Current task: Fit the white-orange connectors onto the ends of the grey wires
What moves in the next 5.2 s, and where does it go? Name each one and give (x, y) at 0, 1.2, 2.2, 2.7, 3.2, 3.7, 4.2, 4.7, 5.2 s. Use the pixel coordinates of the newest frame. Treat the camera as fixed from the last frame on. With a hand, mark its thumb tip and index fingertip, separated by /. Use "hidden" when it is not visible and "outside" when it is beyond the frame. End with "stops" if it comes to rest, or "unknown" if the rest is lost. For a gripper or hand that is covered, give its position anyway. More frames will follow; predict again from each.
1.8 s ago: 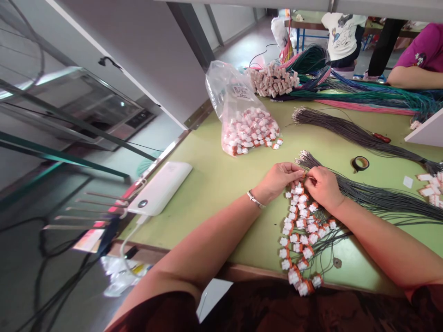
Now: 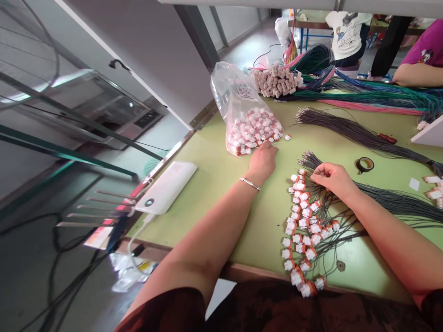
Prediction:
white-orange connector: (287, 137) (287, 137) (287, 137) (287, 137) (296, 141) (300, 166) (304, 170) (310, 175) (307, 174)
left hand: (273, 154)/(278, 155) (305, 167)/(307, 168) (312, 175)/(310, 173) (299, 166)/(300, 164) (294, 142)/(297, 140) (300, 165)/(302, 161) (304, 171)/(307, 166) (308, 174)/(310, 174) (308, 173)/(307, 172)
right hand: (311, 177)/(315, 178) (315, 174)/(315, 179) (314, 178)/(315, 179) (314, 168)/(314, 172) (309, 179)/(309, 176) (312, 175)/(311, 178) stops

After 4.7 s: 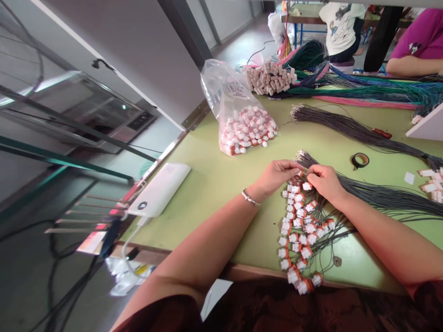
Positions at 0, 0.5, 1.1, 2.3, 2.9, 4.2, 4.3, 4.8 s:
bundle of grey wires: (366, 191) (367, 191) (367, 191) (366, 190) (364, 188) (356, 193) stops
left hand: (303, 172)/(304, 171) (302, 171)/(302, 169) (304, 177)/(306, 178) (297, 185)/(298, 172) (302, 181)/(304, 181) (257, 151)/(261, 155) (253, 141)/(255, 138) (266, 135)/(259, 133)
right hand: (309, 177)/(309, 183) (308, 175)/(309, 176) (308, 177)/(310, 178) (304, 176)/(306, 178) (304, 185)/(310, 192) (297, 178)/(296, 179) stops

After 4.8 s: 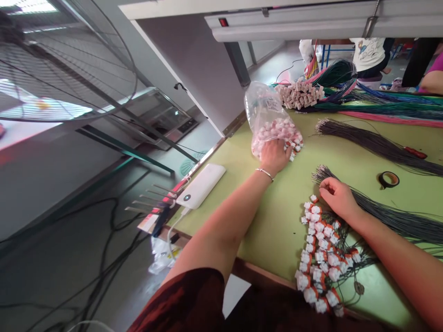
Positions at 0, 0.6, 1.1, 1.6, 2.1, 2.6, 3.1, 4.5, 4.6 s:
bundle of grey wires: (384, 214) (388, 215) (392, 214) stops
handful of white-orange connectors: (284, 148) (284, 165) stops
white-orange connector: hidden hidden (313, 179) (316, 184) (319, 187) (320, 187) (316, 199) (311, 199) (311, 199)
left hand: (292, 146)/(286, 143) (305, 173)/(307, 172) (317, 184)/(316, 178) (316, 185)/(317, 180) (322, 192)/(321, 189) (320, 189)/(318, 185) (319, 201)/(319, 199) (316, 184)/(312, 187) (318, 184)/(312, 189)

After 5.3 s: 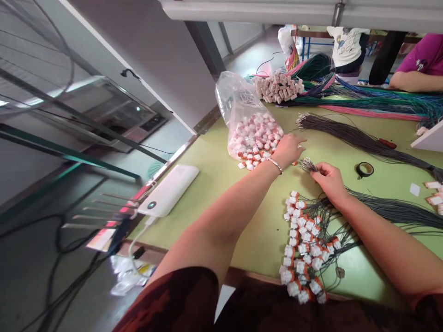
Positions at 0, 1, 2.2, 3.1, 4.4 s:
white-orange connector: (300, 146) (297, 175) (302, 179) (294, 182) hidden
white-orange connector: (295, 162) (295, 162) (295, 162) (294, 161) (299, 175)
left hand: (301, 148)/(303, 143) (296, 172)/(299, 171) (303, 173)/(301, 176) (292, 163)/(298, 164) (299, 176)/(300, 173)
right hand: (311, 173)/(313, 175) (309, 179)/(311, 184) (307, 180)/(307, 181) (309, 175)/(310, 176) (311, 179)/(312, 180)

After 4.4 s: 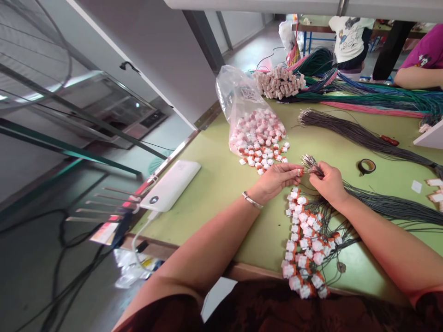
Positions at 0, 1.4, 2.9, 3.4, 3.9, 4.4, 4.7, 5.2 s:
left hand: (301, 172)/(302, 170) (305, 173)/(302, 176) (301, 174)/(302, 168) (303, 176)/(303, 171) (307, 180)/(307, 176) (307, 177)/(304, 174) (310, 180)/(307, 176) (306, 176)/(303, 172)

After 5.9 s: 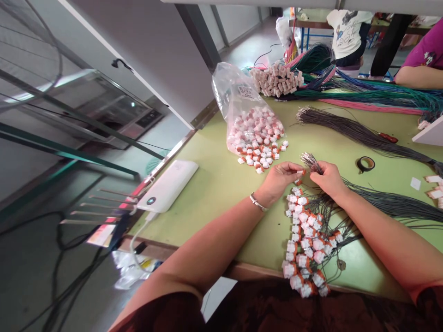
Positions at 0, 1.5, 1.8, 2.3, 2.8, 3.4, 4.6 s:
white-orange connector: (301, 172) (304, 174) (299, 180) (295, 181) (295, 181) (295, 181) hidden
white-orange connector: hidden hidden hidden hidden (282, 156) (298, 170) (306, 173)
left hand: (305, 174)/(302, 171) (308, 176)/(304, 173) (305, 186)/(308, 185) (276, 160)/(283, 162) (283, 161)/(289, 154) (298, 169)/(297, 170) (305, 177)/(302, 176)

